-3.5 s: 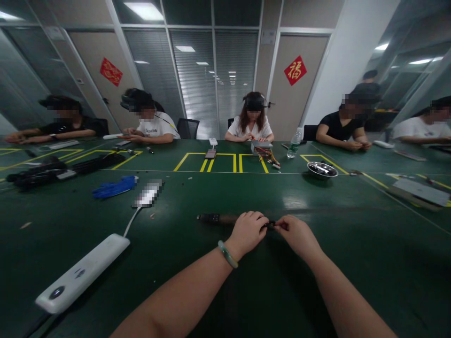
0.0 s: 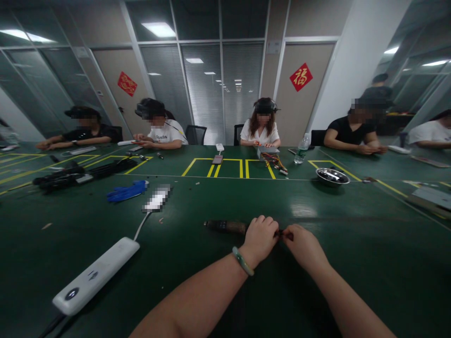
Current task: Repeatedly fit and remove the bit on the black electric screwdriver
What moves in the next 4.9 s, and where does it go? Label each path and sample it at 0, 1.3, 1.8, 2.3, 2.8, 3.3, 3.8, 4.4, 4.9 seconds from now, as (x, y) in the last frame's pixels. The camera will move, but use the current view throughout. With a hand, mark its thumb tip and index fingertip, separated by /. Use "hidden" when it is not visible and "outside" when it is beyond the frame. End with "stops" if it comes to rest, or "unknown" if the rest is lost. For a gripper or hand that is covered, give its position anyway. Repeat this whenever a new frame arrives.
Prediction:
black electric screwdriver: (244, 228) (267, 229) (373, 241) (373, 241) (373, 241) (373, 241) (373, 241) (359, 230) (245, 226)
left hand: (279, 236)/(276, 233) (260, 262)/(260, 258) (263, 260)/(262, 257) (265, 259)/(268, 248) (258, 270)/(273, 246) (260, 270)/(272, 246) (266, 267)/(273, 243) (266, 267)/(273, 244) (266, 269)/(267, 270)
right hand: (287, 236)/(284, 238) (313, 230)/(313, 232) unknown

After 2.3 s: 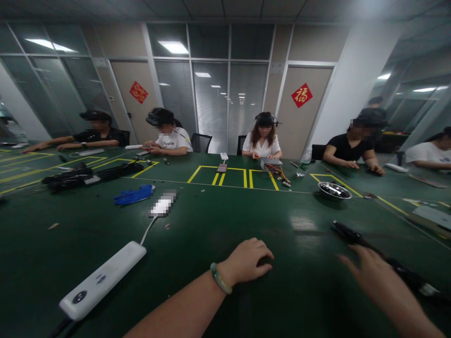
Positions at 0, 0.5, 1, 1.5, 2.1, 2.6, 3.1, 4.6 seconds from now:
black electric screwdriver: (384, 260) (384, 260) (384, 260) (384, 260) (365, 244) (258, 234) (244, 237) (256, 240)
left hand: (273, 270)/(275, 259) (265, 282)/(280, 258) (267, 282)/(279, 257) (274, 278)/(280, 254) (275, 278)/(280, 255) (274, 281)/(275, 282) (271, 268)/(264, 269) (280, 254)/(283, 238)
right hand: (328, 256)/(331, 243) (244, 274)/(236, 251) (246, 277)/(238, 252) (352, 242)/(378, 235) (362, 247)/(372, 244) (267, 241)/(263, 230) (266, 247)/(259, 229) (307, 280)/(304, 272)

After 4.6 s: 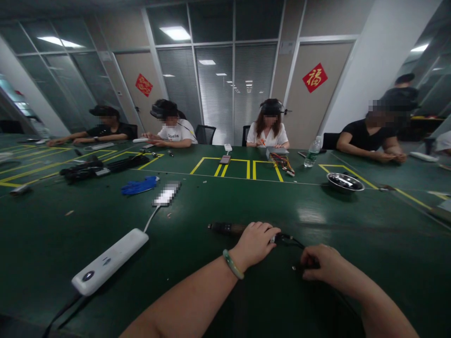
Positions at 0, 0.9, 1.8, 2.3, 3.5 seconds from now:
small metal bit: (294, 269) (289, 244) (284, 242) (282, 243) hidden
left hand: (278, 245)/(282, 230) (270, 247)/(272, 235) (277, 244)/(278, 242) stops
right hand: (306, 273)/(303, 264) (293, 249)/(291, 248) (287, 245)/(286, 246) (287, 245)/(285, 245) (285, 243)/(283, 243)

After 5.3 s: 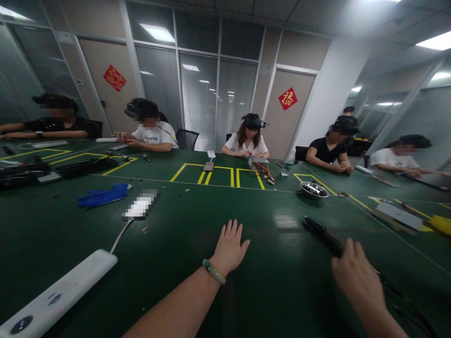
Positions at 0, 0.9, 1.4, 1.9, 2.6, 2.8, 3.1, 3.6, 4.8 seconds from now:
black electric screwdriver: (338, 247) (339, 248) (339, 248) (338, 246) (237, 236) (230, 240) (230, 239) (234, 241) (235, 240)
small metal bit: hidden hidden hidden hidden hidden hidden hidden (275, 271) (274, 247)
left hand: (250, 241)/(243, 226) (251, 252)/(257, 235) (254, 247)/(253, 230) (255, 245)/(253, 229) (261, 247)/(271, 240) (261, 247)/(271, 239) (265, 248)/(270, 234) (263, 253)/(269, 244) (267, 252)/(267, 245)
right hand: (336, 255)/(348, 240) (235, 247)/(229, 233) (327, 230)/(360, 227) (344, 254)/(350, 251) (256, 243)/(251, 236) (249, 244)/(244, 240) (256, 250)/(248, 237) (286, 272)/(285, 271) (277, 250)/(275, 251)

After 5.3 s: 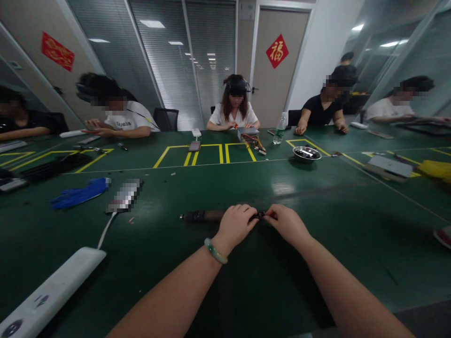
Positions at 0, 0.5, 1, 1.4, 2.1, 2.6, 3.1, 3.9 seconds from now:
right hand: (266, 216)/(267, 218) (267, 220)/(266, 220) (266, 219)/(266, 221) (265, 218)/(265, 220) (264, 216)/(259, 213) (263, 215)/(256, 215) (266, 216)/(264, 215) (268, 217)/(267, 216)

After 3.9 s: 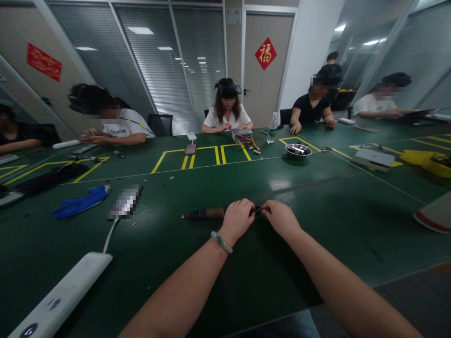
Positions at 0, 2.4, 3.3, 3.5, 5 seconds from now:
black electric screwdriver: (222, 213) (328, 203) stops
left hand: (254, 213)/(254, 210) (249, 221)/(245, 205) (240, 227)/(243, 213) (240, 227)/(244, 212) (245, 225)/(245, 207)
right hand: (265, 211)/(263, 210) (362, 213)/(365, 219) (221, 234)/(213, 226) (221, 234)/(214, 226) (311, 189)/(323, 181)

